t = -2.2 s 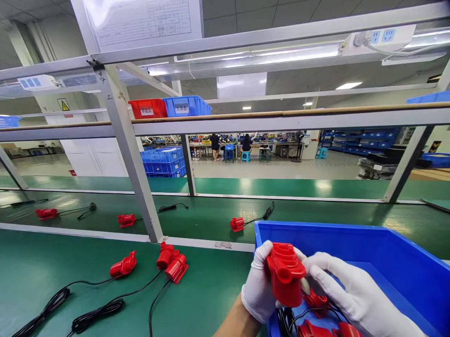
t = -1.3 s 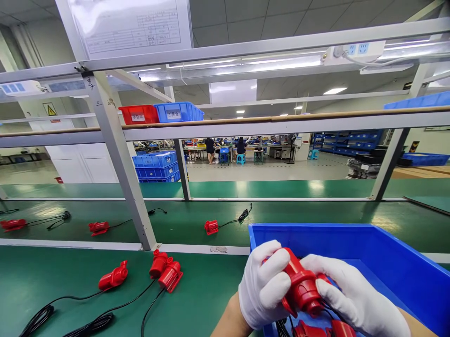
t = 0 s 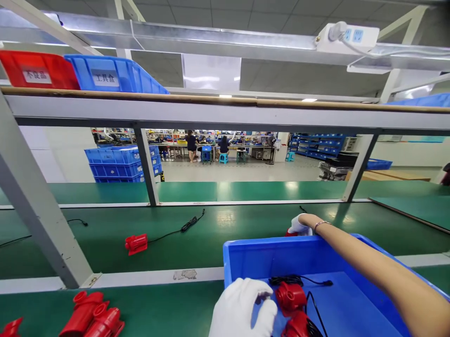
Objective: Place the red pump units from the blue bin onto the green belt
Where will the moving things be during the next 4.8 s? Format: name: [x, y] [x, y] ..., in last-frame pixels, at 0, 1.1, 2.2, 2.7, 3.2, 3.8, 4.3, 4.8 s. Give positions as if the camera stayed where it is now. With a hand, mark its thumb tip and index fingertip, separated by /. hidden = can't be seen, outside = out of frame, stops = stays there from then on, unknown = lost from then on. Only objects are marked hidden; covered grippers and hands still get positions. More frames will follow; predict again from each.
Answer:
red pump with black cord: [291, 233] hidden [163, 279] stops
red pump with black cord: [290, 297] outside hidden hidden hidden hidden [337, 169] [293, 238]
left hand: [267, 305]/[271, 300] [225, 301]/[277, 311] outside unknown
right hand: [286, 221]/[289, 218] [246, 307]/[287, 333] outside outside [346, 326]/outside [333, 282]/outside [354, 143]/[336, 168] [289, 223]/[294, 222]

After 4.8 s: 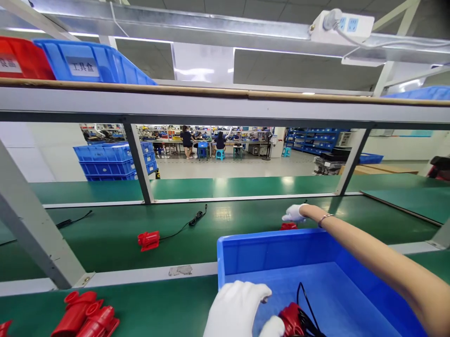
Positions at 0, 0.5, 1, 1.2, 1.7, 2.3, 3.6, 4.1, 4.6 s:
red pump with black cord: [292, 320] [289, 327] [286, 283] [252, 293] [248, 321] outside [333, 194] [336, 178] [302, 226]
left hand: [271, 320]/[269, 299] [276, 325]/[273, 311] [277, 325]/[246, 264] [231, 308]/[268, 291] [204, 289]/outside outside outside/[267, 314] unknown
right hand: [282, 217]/[288, 216] outside [282, 268]/[313, 321] [264, 301]/outside outside outside [349, 180]/[335, 195] [327, 176]/[334, 183] [294, 214]/[300, 215]

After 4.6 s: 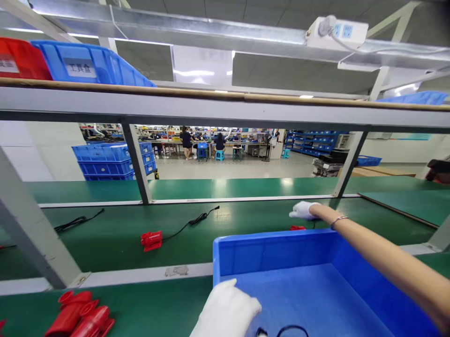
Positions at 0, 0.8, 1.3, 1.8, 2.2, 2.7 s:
red pump with black cord: hidden outside outside [261, 298] [231, 320] outside
right hand: [290, 216]/[296, 216] outside outside [261, 295]/[272, 302] [273, 320]/[264, 320] outside

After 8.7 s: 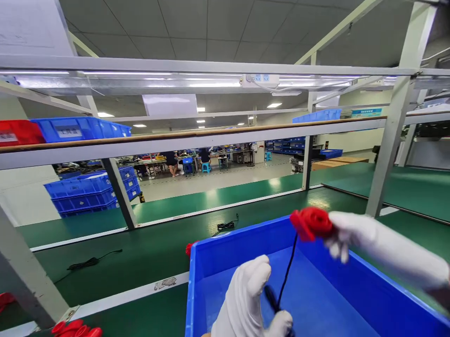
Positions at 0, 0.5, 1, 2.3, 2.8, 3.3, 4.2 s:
red pump with black cord: hidden hidden hidden [240, 289] [224, 285] [224, 309] [271, 225]
left hand: [291, 325]/[267, 269] [267, 271]/[279, 276] [282, 311]/[274, 284] [226, 274]/[225, 260] [210, 256]/[242, 289] [200, 263]/[241, 296] [240, 309]/[239, 297]

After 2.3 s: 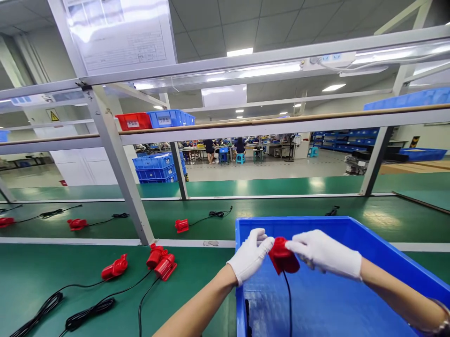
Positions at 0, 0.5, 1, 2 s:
red pump with black cord: [283, 256] [270, 248] [274, 259] [325, 209]
left hand: [273, 240]/[268, 233] [258, 225]/[287, 254] [254, 225]/[288, 256] [282, 269]/[278, 263]
right hand: [285, 246]/[299, 260] [286, 238]/[296, 259] [294, 250]/[299, 273] [347, 209]/[331, 221]

